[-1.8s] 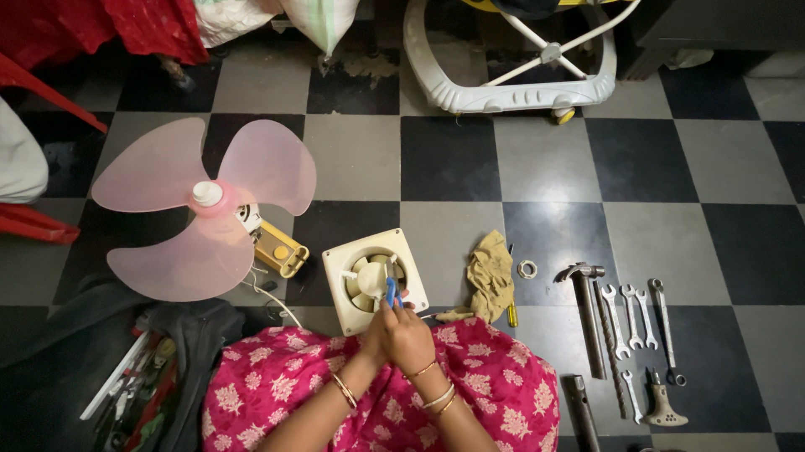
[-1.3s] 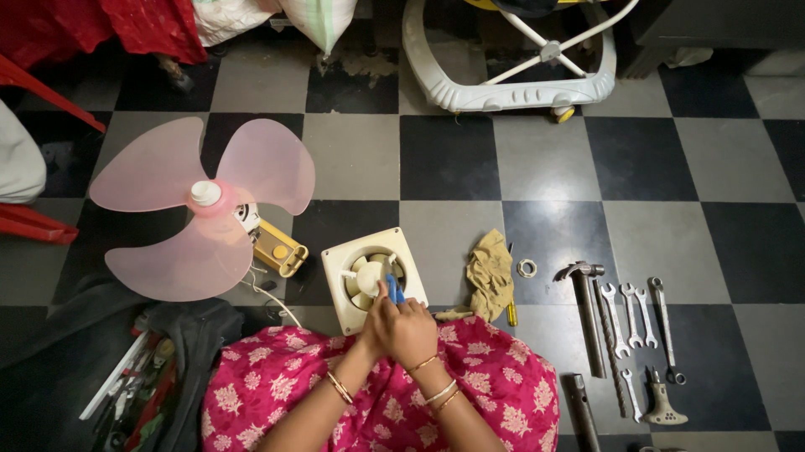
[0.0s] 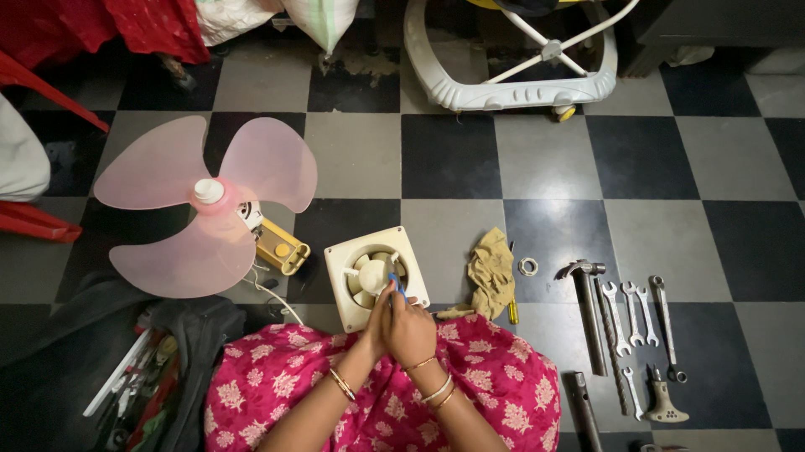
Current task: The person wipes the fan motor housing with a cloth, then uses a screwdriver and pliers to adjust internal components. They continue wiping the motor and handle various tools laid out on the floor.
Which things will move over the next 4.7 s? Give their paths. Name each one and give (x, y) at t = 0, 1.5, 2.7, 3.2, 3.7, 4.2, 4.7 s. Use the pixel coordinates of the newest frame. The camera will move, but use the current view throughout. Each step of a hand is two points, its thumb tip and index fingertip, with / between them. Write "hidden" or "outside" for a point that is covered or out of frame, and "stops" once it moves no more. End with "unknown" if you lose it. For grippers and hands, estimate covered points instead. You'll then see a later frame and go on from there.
blue-handled pliers: (398, 284) (371, 270) (354, 274) (379, 276) (447, 298) (483, 247) (473, 257)
left hand: (389, 283)/(415, 302) (394, 306)/(395, 294) (362, 284)/(379, 292) (380, 286)/(396, 287) (429, 316)/(435, 296) (391, 286)/(401, 277) (442, 233)/(437, 217)
right hand: (386, 306)/(396, 303) (360, 263)/(369, 264) (349, 285)/(354, 284) (390, 310)/(403, 305) (442, 308)/(435, 310) (473, 263)/(468, 249) (469, 282)/(462, 279)

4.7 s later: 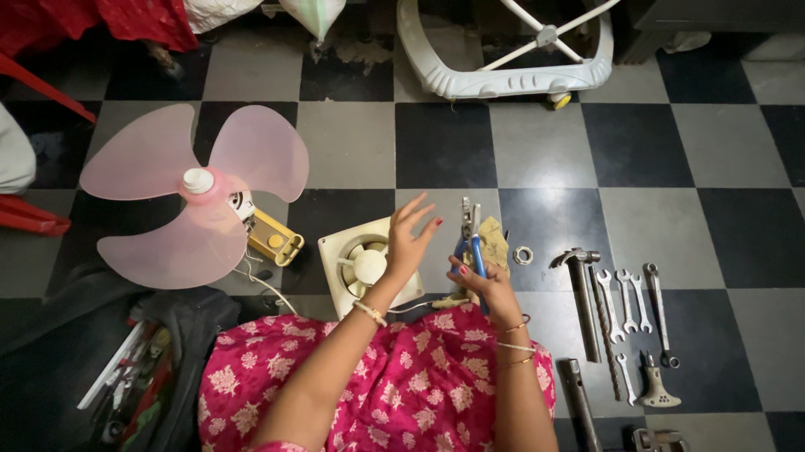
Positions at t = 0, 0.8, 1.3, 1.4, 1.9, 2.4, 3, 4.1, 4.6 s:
blue-handled pliers: (469, 246) (516, 238) (574, 249) (599, 271) (568, 298) (562, 300) (554, 303) (548, 296) hidden
left hand: (438, 221)/(433, 206) (440, 229)/(447, 210) (423, 253)/(431, 240) (402, 268)/(415, 253) (385, 302)/(395, 290) (384, 297)/(395, 288) (384, 295)/(390, 272) (381, 292)/(387, 282) (332, 280)/(329, 262)
right hand: (465, 271)/(459, 268) (503, 258)/(498, 249) (560, 272)/(548, 260) (594, 286)/(581, 273) (552, 320)/(571, 328) (540, 318)/(563, 326) (542, 310)/(555, 299) (535, 304)/(550, 295) (523, 269)/(512, 256)

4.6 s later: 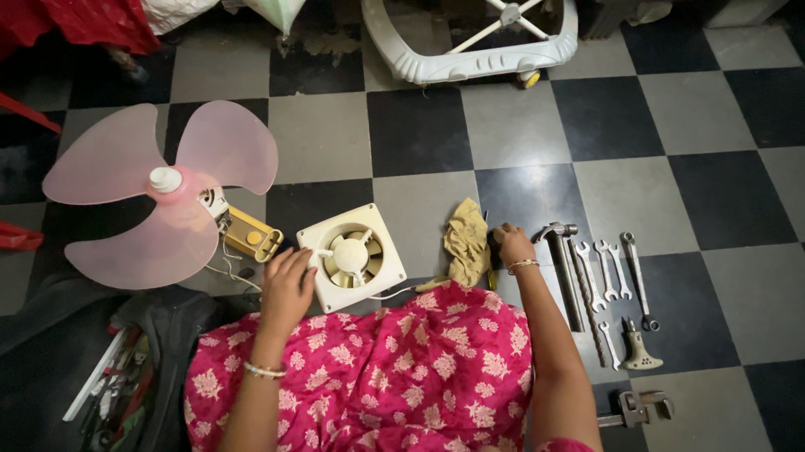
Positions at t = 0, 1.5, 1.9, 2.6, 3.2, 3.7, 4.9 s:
cream square exhaust fan: (351, 256) (351, 247) (350, 243) (351, 236) (352, 243) (338, 242) (329, 244)
tan wiping cloth: (467, 244) (453, 226) (375, 243) (374, 232) (368, 249) (369, 266) (385, 245)
metal ring nut: (501, 234) (511, 250) stops
left hand: (315, 269)/(311, 252) (342, 266)/(337, 271) (321, 261)/(326, 262) (327, 269)/(333, 269) (335, 279)/(333, 281) (292, 273)/(304, 277) (275, 268)/(296, 249)
right hand: (505, 244)/(493, 233) (476, 219)/(473, 215) (368, 246)/(383, 232) (339, 215)/(351, 206) (339, 229)/(353, 213) (394, 218)/(380, 213) (385, 268)/(385, 240)

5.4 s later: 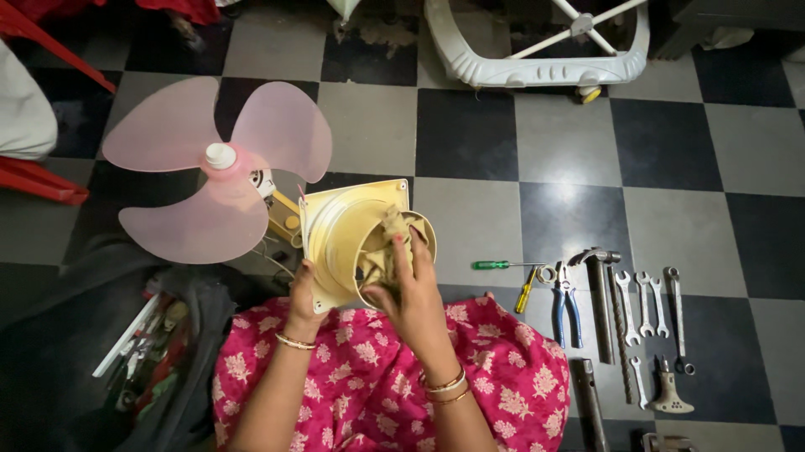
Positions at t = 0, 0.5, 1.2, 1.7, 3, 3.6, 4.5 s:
cream square exhaust fan: (366, 246) (379, 259) (370, 255) (356, 246) (357, 243) (375, 248) (366, 258)
tan wiping cloth: (387, 251) (396, 275) (387, 271) (394, 281) (397, 233) (370, 276) (421, 252)
left hand: (304, 262)/(327, 243) (320, 269)/(340, 263) (310, 274)/(342, 261) (293, 264)/(322, 245) (322, 263)/(339, 257) (337, 264)/(351, 261) (313, 256)/(331, 246)
right hand: (380, 286)/(396, 244) (408, 277)/(408, 251) (391, 291)/(399, 238) (393, 299)/(398, 267) (392, 259)/(392, 223) (364, 295)/(359, 275) (424, 265)/(412, 253)

